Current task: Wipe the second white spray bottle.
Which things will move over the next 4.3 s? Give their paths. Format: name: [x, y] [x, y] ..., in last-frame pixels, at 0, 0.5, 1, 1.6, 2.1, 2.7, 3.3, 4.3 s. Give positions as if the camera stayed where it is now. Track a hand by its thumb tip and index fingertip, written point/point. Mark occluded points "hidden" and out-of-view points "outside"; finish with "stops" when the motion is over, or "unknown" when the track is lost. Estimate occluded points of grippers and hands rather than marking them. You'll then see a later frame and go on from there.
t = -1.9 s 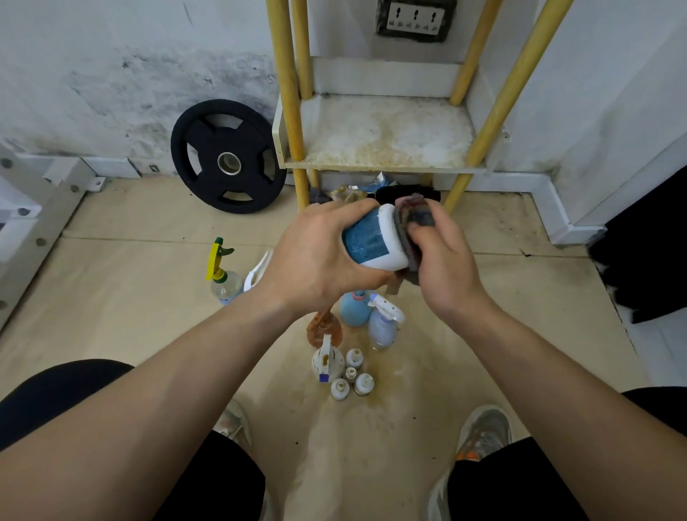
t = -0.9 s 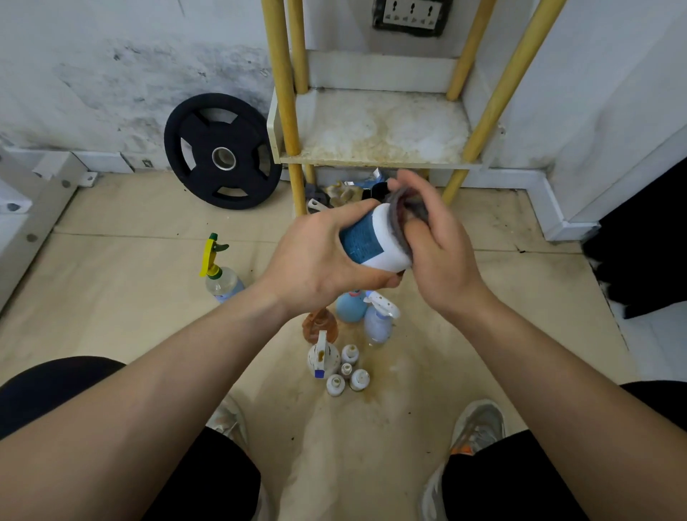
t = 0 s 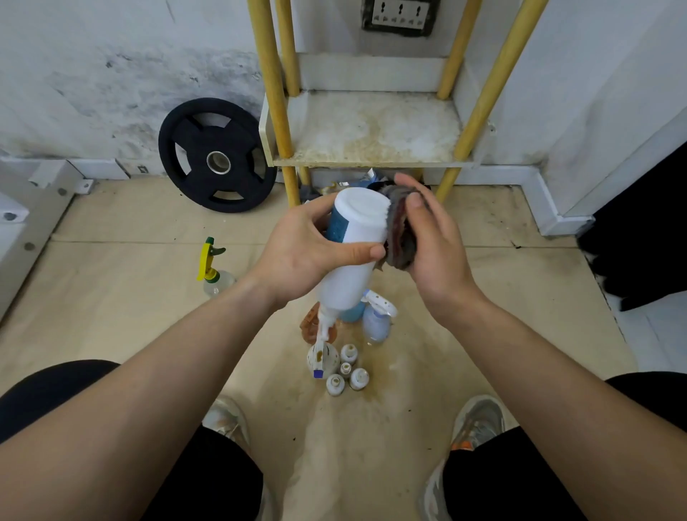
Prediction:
white spray bottle with teal label: [349, 263] [368, 263] [365, 269] [359, 262] [345, 260] [371, 261] [378, 184] [358, 190]
gray striped cleaning cloth: [399, 226] [405, 236] [392, 208] [401, 205] [372, 249] [402, 240] [401, 231] [404, 210]
left hand: [382, 254]/[373, 206] [358, 253]/[369, 214] [382, 254]/[357, 207] [388, 255]/[361, 202] [353, 213]/[317, 207] [352, 270]/[366, 200] [343, 196]/[364, 193] [335, 207]/[354, 189]
right hand: [406, 196]/[389, 175] [409, 218]/[400, 203] [382, 219]/[389, 176] [388, 201]/[401, 171] [366, 232]/[362, 215] [391, 216]/[366, 236] [398, 214]/[396, 199] [390, 211]/[389, 190]

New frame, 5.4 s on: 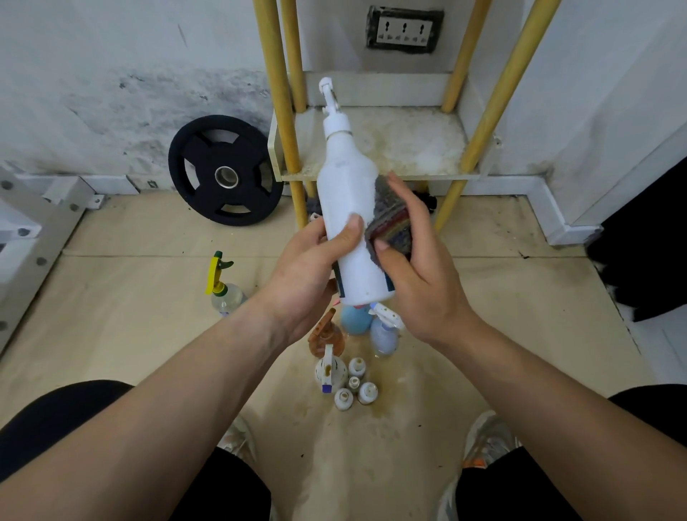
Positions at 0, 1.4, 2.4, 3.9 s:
white spray bottle with teal label: [350, 206] [333, 191] [353, 225] [197, 336]
gray striped cleaning cloth: [390, 220] [355, 258] [381, 219] [229, 344]
left hand: [356, 216]/[370, 219] [332, 205]/[338, 207] [360, 235]/[374, 235] [205, 324]/[184, 320]
right hand: [378, 239]/[384, 184] [359, 275]/[359, 212] [380, 248]/[367, 190] [219, 350]/[218, 331]

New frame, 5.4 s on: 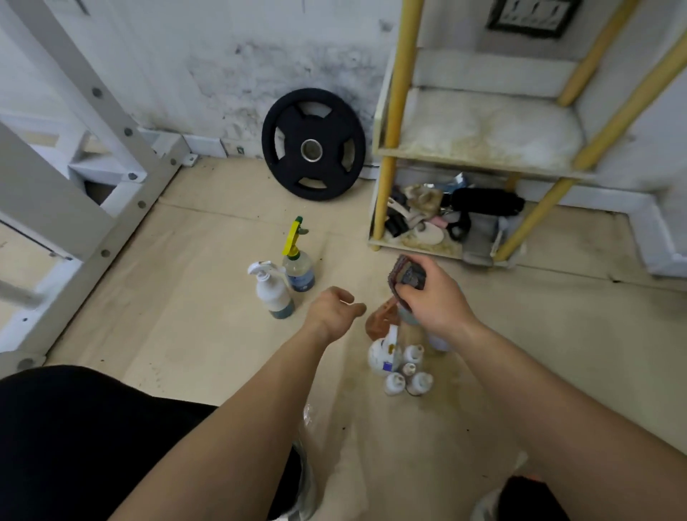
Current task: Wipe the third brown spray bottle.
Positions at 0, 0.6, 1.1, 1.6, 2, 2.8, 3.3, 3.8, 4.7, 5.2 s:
translucent brown spray bottle: [382, 321] [382, 321] [386, 318] [375, 300] [398, 272] [436, 256] [432, 245] [428, 239] [453, 240] [469, 224]
gray striped cleaning cloth: [407, 277] [450, 318] [442, 318] [445, 289] [447, 223] [477, 166] [509, 150] [501, 155] [494, 172] [543, 154]
left hand: [365, 303]/[352, 301] [397, 307]/[380, 298] [389, 307]/[383, 310] [373, 280]/[375, 279] [407, 231]/[407, 224] [452, 204]/[447, 197] [452, 178]/[465, 169] [447, 167]/[456, 156] [457, 143]/[468, 137] [480, 229]/[463, 200]
right hand: [399, 282]/[403, 256] [443, 322]/[446, 300] [436, 322]/[437, 300] [436, 297]/[439, 268] [439, 233]/[438, 181] [477, 184]/[466, 145] [502, 166]/[506, 124] [507, 175]/[502, 123] [466, 177]/[474, 148] [515, 143]/[515, 134]

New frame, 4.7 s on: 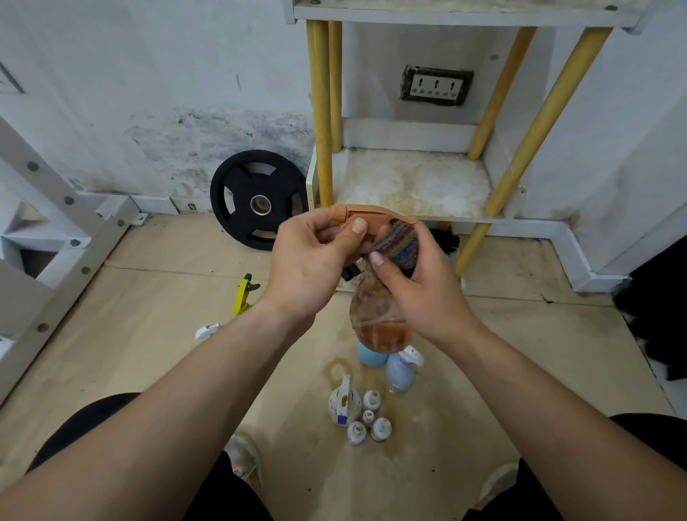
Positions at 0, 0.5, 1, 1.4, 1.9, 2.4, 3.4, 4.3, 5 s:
translucent brown spray bottle: [378, 299] [392, 281] [393, 259] [361, 215] [373, 220] [379, 217] [372, 235] [358, 228] [359, 229]
gray striped cleaning cloth: [395, 245] [431, 229] [441, 218] [402, 245] [415, 246] [411, 229] [407, 242] [402, 264] [383, 241]
left hand: [358, 225]/[368, 218] [389, 295]/[376, 267] [399, 302]/[397, 263] [369, 242]/[366, 232] [385, 253]/[376, 235] [369, 232]/[381, 248] [403, 278]/[372, 240] [382, 258]/[356, 227] [370, 238]/[371, 240]
right hand: [371, 251]/[377, 225] [407, 221]/[407, 212] [418, 218]/[408, 199] [396, 271]/[392, 211] [405, 266]/[384, 223] [407, 256]/[411, 199] [406, 271]/[404, 208] [392, 276]/[374, 262] [387, 258]/[386, 214]

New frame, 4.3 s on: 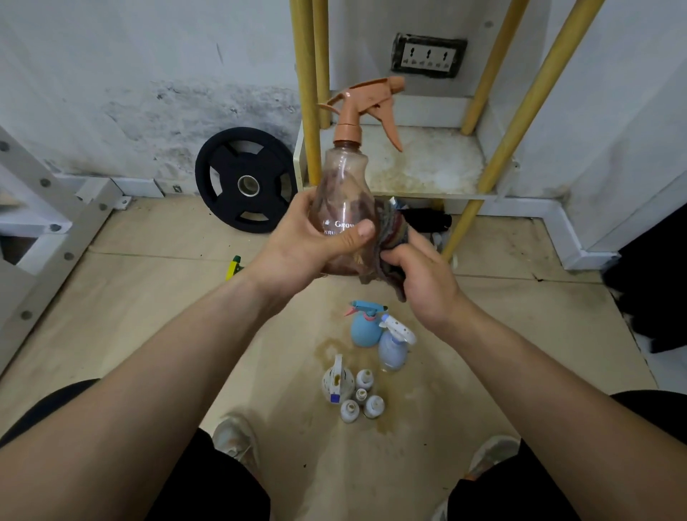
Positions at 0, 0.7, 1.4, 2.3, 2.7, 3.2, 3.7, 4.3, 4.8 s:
translucent brown spray bottle: [346, 202] [348, 203] [366, 216] [382, 228] [338, 202] [366, 206] [352, 198] [380, 222] [397, 248]
gray striped cleaning cloth: [392, 238] [372, 214] [401, 229] [415, 214] [371, 235] [401, 233] [376, 223] [415, 220] [417, 206]
left hand: [371, 232]/[344, 201] [358, 211]/[361, 215] [359, 218]/[366, 219] [370, 232]/[383, 252] [347, 208]/[354, 216] [368, 228]/[360, 216] [354, 213]/[353, 209] [354, 228]/[377, 184] [381, 294]/[387, 187]
right hand: [383, 252]/[363, 237] [376, 232]/[375, 186] [401, 222]/[389, 191] [411, 223]/[413, 179] [372, 264]/[370, 202] [397, 238]/[394, 191] [377, 264]/[367, 196] [420, 229]/[409, 189] [433, 219]/[408, 198]

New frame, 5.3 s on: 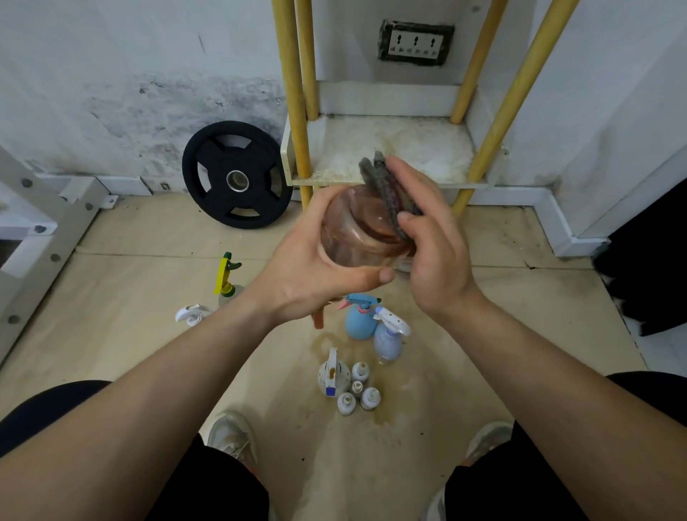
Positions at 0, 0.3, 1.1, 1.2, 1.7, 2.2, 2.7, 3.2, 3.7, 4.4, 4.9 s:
translucent brown spray bottle: [356, 236] [344, 244] [339, 262] [339, 264] [340, 260] [335, 256] [351, 282] [338, 238] [354, 209] [338, 181] [352, 196]
gray striped cleaning cloth: [388, 193] [353, 190] [371, 209] [358, 211] [360, 214] [375, 207] [411, 281] [403, 272] [404, 262] [391, 209] [386, 201]
left hand: [392, 273]/[363, 193] [386, 274]/[361, 209] [383, 287]/[354, 227] [380, 293]/[355, 239] [374, 284]/[352, 228] [372, 270]/[361, 244] [362, 320]/[367, 229] [355, 276]/[323, 212] [352, 246]/[330, 173] [348, 208]/[348, 201] [370, 245]/[351, 200]
right hand: [403, 214]/[385, 163] [378, 229]/[350, 178] [377, 227]/[355, 184] [362, 234]/[342, 187] [364, 221]/[356, 184] [372, 223]/[372, 183] [365, 229]/[365, 258] [391, 214]/[371, 233] [408, 208]/[377, 200] [379, 222]/[403, 156] [379, 197]/[389, 154]

